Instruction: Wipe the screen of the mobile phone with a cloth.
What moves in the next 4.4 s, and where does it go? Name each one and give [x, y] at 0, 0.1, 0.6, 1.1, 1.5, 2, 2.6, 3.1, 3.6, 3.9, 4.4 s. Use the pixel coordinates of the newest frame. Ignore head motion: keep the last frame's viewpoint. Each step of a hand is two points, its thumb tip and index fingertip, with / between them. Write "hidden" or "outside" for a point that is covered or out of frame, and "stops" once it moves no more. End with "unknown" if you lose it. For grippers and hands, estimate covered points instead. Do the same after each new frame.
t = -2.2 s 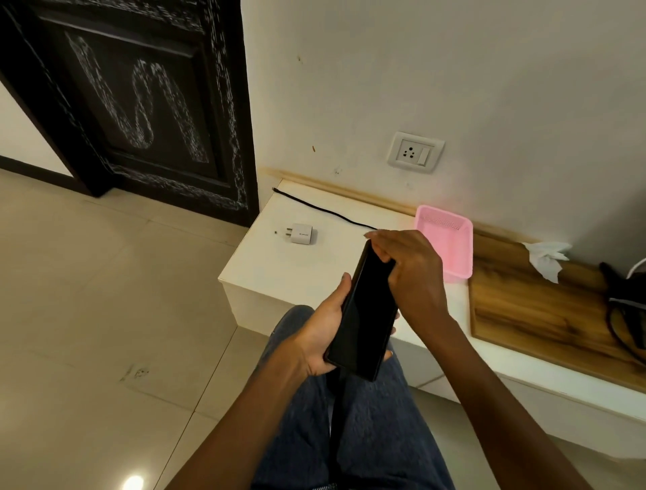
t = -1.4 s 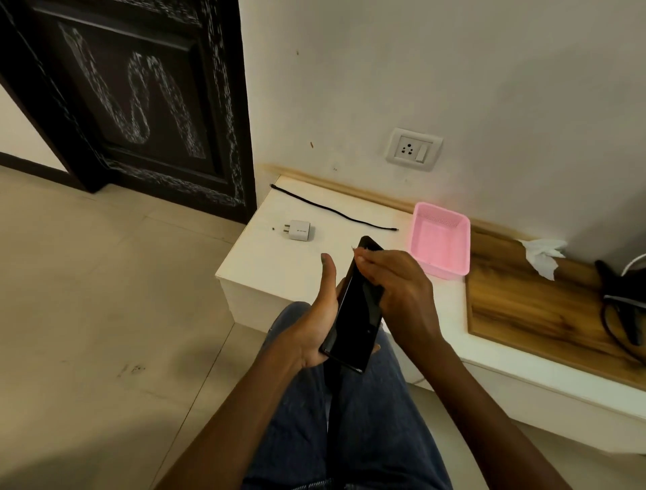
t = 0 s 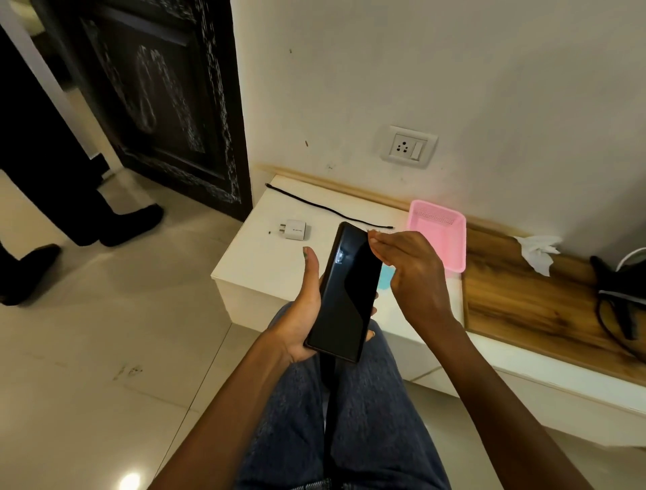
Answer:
black smartphone: [345, 293] [340, 288] [339, 285] [331, 277] [330, 286] [321, 275] [320, 275] [329, 273] [336, 278] [338, 279] [346, 279]
orange cleaning cloth: [372, 238] [381, 243] [376, 242] [363, 260] [368, 230] [347, 295] [342, 319] [307, 318] [346, 304] [348, 303] [338, 305]
left hand: [312, 250]/[371, 278] [306, 248]/[368, 278] [303, 245]/[367, 273] [295, 245]/[352, 266] [293, 248]/[357, 272] [276, 245]/[344, 264] [279, 251]/[343, 264] [270, 255]/[346, 269] [280, 250]/[354, 266] [283, 252]/[357, 267] [292, 254]/[347, 299]
right hand: [385, 262]/[377, 239] [397, 266]/[386, 243] [393, 274]/[382, 247] [380, 288]/[370, 261] [387, 265]/[372, 235] [359, 318]/[351, 298] [359, 335]/[345, 323] [315, 349]/[304, 329] [352, 283]/[351, 254] [362, 289]/[365, 277] [335, 310]/[339, 300]

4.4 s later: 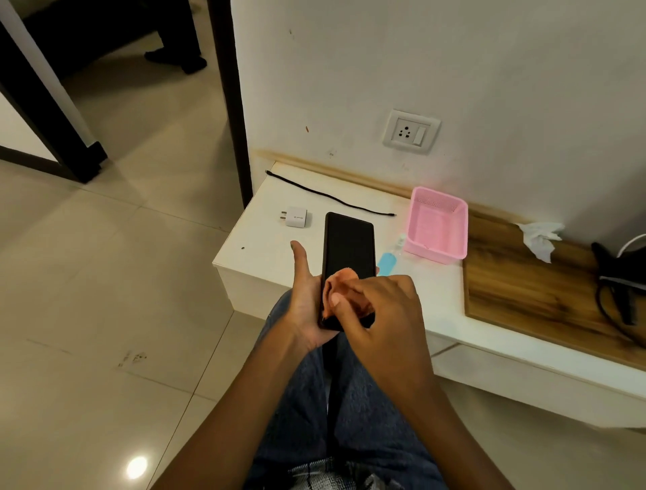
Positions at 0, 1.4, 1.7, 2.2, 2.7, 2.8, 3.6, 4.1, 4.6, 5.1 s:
black smartphone: [348, 265] [410, 313] [400, 318] [407, 314] [408, 316] [402, 316] [403, 316] [397, 316] [387, 308] [376, 318]
orange cleaning cloth: [341, 290] [442, 276] [410, 269] [419, 259] [420, 256] [405, 270] [404, 277] [399, 279] [384, 279] [372, 296]
left hand: [294, 239]/[350, 284] [392, 281]/[437, 304] [393, 287]/[426, 303] [393, 280]/[435, 300] [396, 282]/[438, 304] [392, 282]/[431, 300] [396, 280]/[434, 303] [386, 281]/[423, 307] [381, 273]/[414, 297] [368, 281]/[404, 306]
right hand: [338, 294]/[341, 284] [445, 296]/[441, 278] [409, 288]/[404, 278] [420, 284]/[414, 268] [421, 282]/[418, 263] [408, 296]/[403, 276] [409, 291]/[404, 280] [403, 303]/[397, 285] [387, 303]/[383, 284] [377, 319]/[367, 301]

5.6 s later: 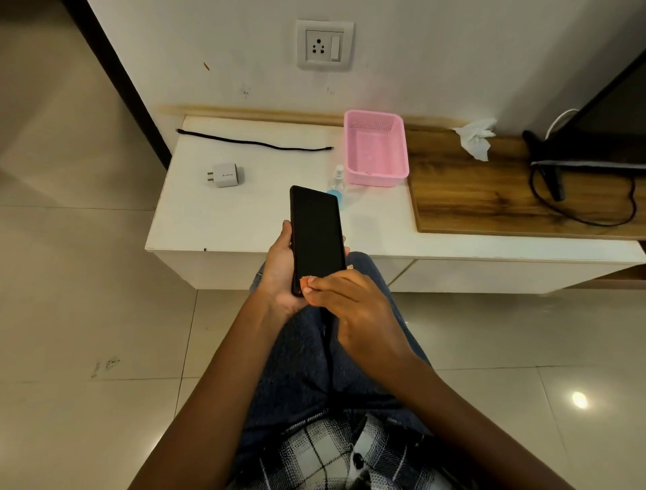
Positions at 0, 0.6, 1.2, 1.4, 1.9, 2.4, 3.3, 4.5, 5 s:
orange cleaning cloth: [308, 284] [326, 279] [315, 276] [332, 276] [338, 253] [342, 211] [301, 254] [306, 295] [324, 214]
left hand: [291, 220]/[338, 234] [284, 216]/[332, 223] [277, 218]/[331, 221] [275, 220]/[327, 220] [278, 218]/[333, 228] [289, 219]/[342, 228] [288, 218]/[340, 239] [292, 221]/[343, 237] [284, 215]/[333, 225]
right hand: [329, 302]/[310, 288] [350, 283]/[328, 286] [336, 281]/[319, 280] [353, 279]/[334, 278] [350, 264]/[340, 255] [358, 220]/[344, 212] [320, 282]/[301, 260] [324, 304]/[306, 298] [341, 231]/[325, 213]

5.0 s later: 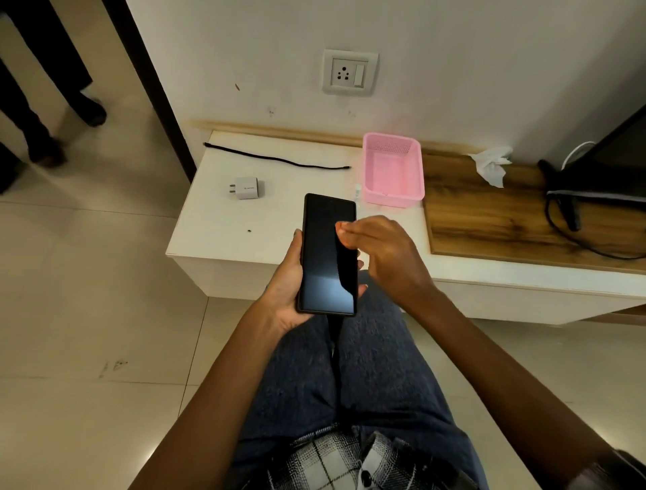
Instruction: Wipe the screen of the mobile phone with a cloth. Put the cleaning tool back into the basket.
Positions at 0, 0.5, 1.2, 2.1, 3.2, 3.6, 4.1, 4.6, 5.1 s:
black smartphone: [329, 255] [324, 259] [308, 228] [306, 215] stops
orange cleaning cloth: [343, 231] [358, 208] [363, 247] [327, 249] [338, 237] [335, 225] [348, 224] [375, 203] [388, 171]
left hand: [304, 230]/[351, 242] [300, 235]/[347, 245] [281, 210]/[314, 223] [278, 196]/[288, 209] [326, 219]/[332, 221] [321, 214]/[322, 215] [351, 226]/[341, 217] [369, 189]/[366, 184] [382, 151]/[381, 161]
right hand: [358, 248]/[344, 231] [369, 213]/[355, 198] [350, 223]/[357, 239] [317, 229]/[316, 225] [341, 204]/[335, 219] [343, 229]/[348, 215] [355, 227]/[369, 208] [387, 192]/[389, 185] [399, 163]/[401, 163]

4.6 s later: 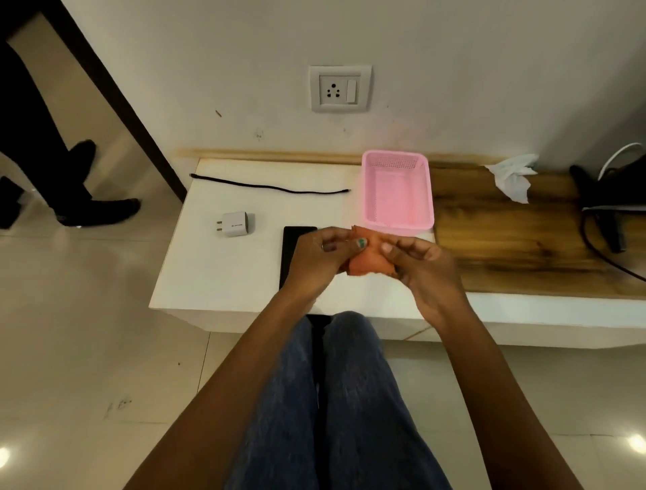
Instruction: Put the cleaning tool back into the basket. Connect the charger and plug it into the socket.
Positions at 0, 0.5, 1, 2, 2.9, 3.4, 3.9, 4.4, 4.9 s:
orange cleaning cloth: [371, 254] [391, 198] [391, 215] stops
small spray bottle with blue liquid: [349, 246] [349, 246] [349, 246] [367, 221] [392, 172] stops
left hand: [362, 243]/[359, 235] [381, 179]/[381, 189] [367, 180]/[370, 192] [360, 238]/[357, 220] [401, 178]/[395, 169] [342, 188]/[344, 169] [255, 235]/[231, 209] [250, 227]/[230, 210] [242, 229]/[222, 222]
right hand: [383, 246]/[386, 235] [402, 191]/[405, 189] [409, 209]/[407, 200] [365, 215]/[374, 202] [387, 169]/[399, 157] [374, 187]/[375, 174] [271, 222]/[265, 216] [269, 210]/[261, 206] [218, 179]/[219, 171]

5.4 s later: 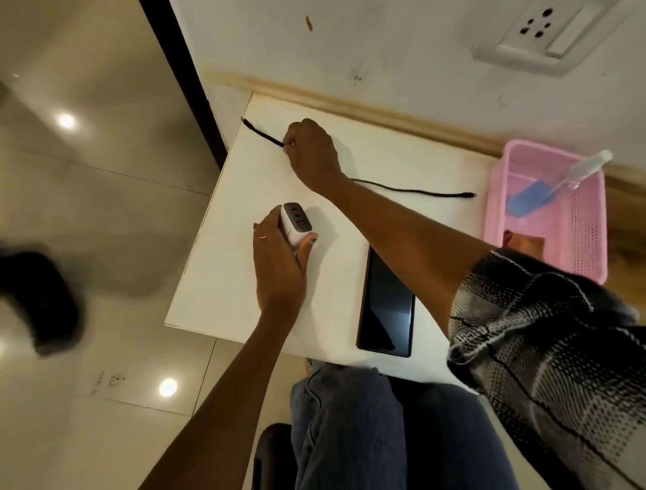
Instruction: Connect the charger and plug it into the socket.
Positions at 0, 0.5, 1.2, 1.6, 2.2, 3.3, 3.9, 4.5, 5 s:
white charger adapter: [296, 224] [316, 270] outside hidden hidden hidden hidden hidden hidden
black charging cable: [359, 181] [413, 126] outside outside outside outside outside outside outside
left hand: [310, 230]/[279, 209] [335, 277]/[302, 244] outside unknown
right hand: [294, 141]/[292, 141] [432, 148]/[426, 134] unknown

